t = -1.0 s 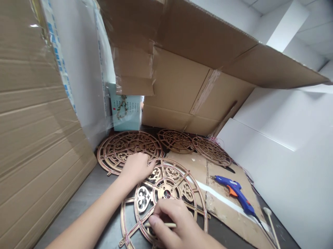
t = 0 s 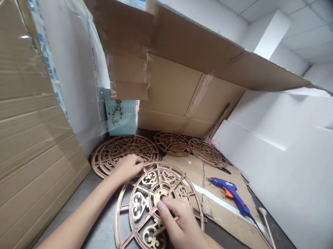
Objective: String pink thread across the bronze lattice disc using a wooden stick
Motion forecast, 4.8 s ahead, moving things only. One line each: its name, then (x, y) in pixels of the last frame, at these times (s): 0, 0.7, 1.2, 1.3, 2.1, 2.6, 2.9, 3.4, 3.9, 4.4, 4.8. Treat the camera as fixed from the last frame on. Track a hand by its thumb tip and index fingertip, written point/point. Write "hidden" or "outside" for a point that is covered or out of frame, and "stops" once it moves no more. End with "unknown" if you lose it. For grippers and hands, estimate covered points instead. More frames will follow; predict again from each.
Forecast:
thin wooden stick: (165, 227) (157, 219) (160, 232) (159, 233) (156, 238) (156, 245) (158, 223) (158, 225) (159, 222) (159, 225) (160, 226)
right hand: (158, 204)/(171, 223) (148, 217)/(155, 220) (158, 207)/(167, 225) (153, 213)/(162, 228) (146, 239)/outside outside/(145, 248) (152, 219)/(157, 234) (151, 223)/(155, 233) (152, 219)/(166, 232) (153, 223)/(171, 235) (153, 224)/(171, 235)

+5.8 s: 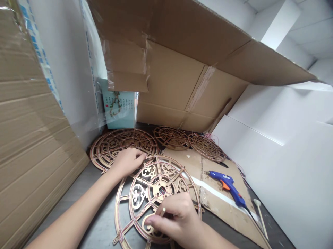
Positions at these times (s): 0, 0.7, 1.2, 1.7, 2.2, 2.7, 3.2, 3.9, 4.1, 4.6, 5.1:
thin wooden stick: (158, 221) (156, 225) (159, 211) (160, 211) (160, 211) (159, 214) (162, 212) (159, 211) (164, 204) (159, 192) (150, 193)
right hand: (146, 224)/(160, 229) (148, 227)/(170, 232) (150, 211)/(165, 220) (151, 210)/(157, 218) (151, 208)/(157, 218) (149, 214)/(156, 224) (154, 209)/(158, 221) (149, 209)/(159, 223) (158, 198)/(163, 213) (157, 196)/(151, 196) (149, 195)/(145, 196)

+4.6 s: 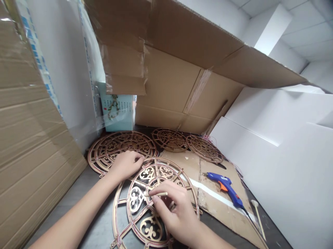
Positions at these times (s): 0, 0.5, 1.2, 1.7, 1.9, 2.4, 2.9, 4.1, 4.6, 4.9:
thin wooden stick: (157, 195) (148, 196) (148, 196) (147, 195) (147, 194) (149, 194) (148, 194) (148, 193) (149, 192) (150, 191)
right hand: (154, 199)/(149, 199) (146, 198)/(143, 199) (147, 200)/(144, 192) (153, 199)/(144, 194) (154, 198)/(145, 191) (158, 195)/(147, 187) (157, 196)/(147, 189) (152, 194)/(153, 187) (154, 191)/(155, 184) (155, 191)/(157, 184)

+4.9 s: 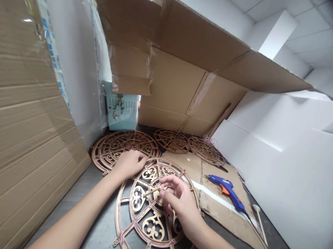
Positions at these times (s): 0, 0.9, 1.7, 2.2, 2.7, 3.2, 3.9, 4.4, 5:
thin wooden stick: (153, 190) (154, 191) (154, 194) (153, 195) (153, 195) (153, 197) (152, 195) (152, 198) (153, 199)
right hand: (159, 191)/(160, 184) (160, 187)/(160, 182) (162, 195)/(158, 191) (162, 193)/(158, 192) (156, 197)/(153, 197) (155, 202)/(150, 200) (154, 198)/(149, 192) (152, 203)/(145, 199) (157, 202)/(147, 200)

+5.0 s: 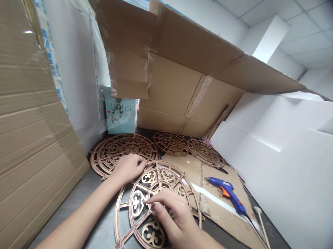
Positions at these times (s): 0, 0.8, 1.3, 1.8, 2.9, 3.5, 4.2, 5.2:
thin wooden stick: (152, 203) (160, 208) (158, 211) (158, 212) (159, 212) (154, 223) (156, 223) (155, 233)
right hand: (156, 207)/(147, 205) (163, 195)/(159, 199) (155, 201)/(158, 210) (155, 207)/(155, 212) (154, 208)/(153, 209) (150, 223)/(150, 224) (154, 223)/(150, 226) (156, 232)/(148, 239)

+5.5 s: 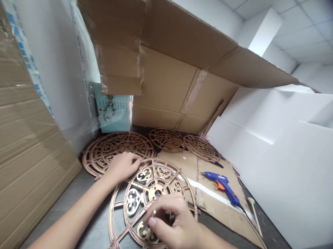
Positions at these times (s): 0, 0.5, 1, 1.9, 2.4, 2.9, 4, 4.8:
thin wooden stick: (150, 224) (148, 218) (150, 211) (150, 212) (148, 212) (150, 214) (151, 215) (156, 216)
right hand: (148, 224)/(142, 227) (143, 218)/(144, 219) (147, 210)/(152, 216) (147, 210)/(153, 217) (145, 212)/(144, 214) (143, 216)/(151, 217) (149, 213)/(152, 221) (153, 207)/(168, 217)

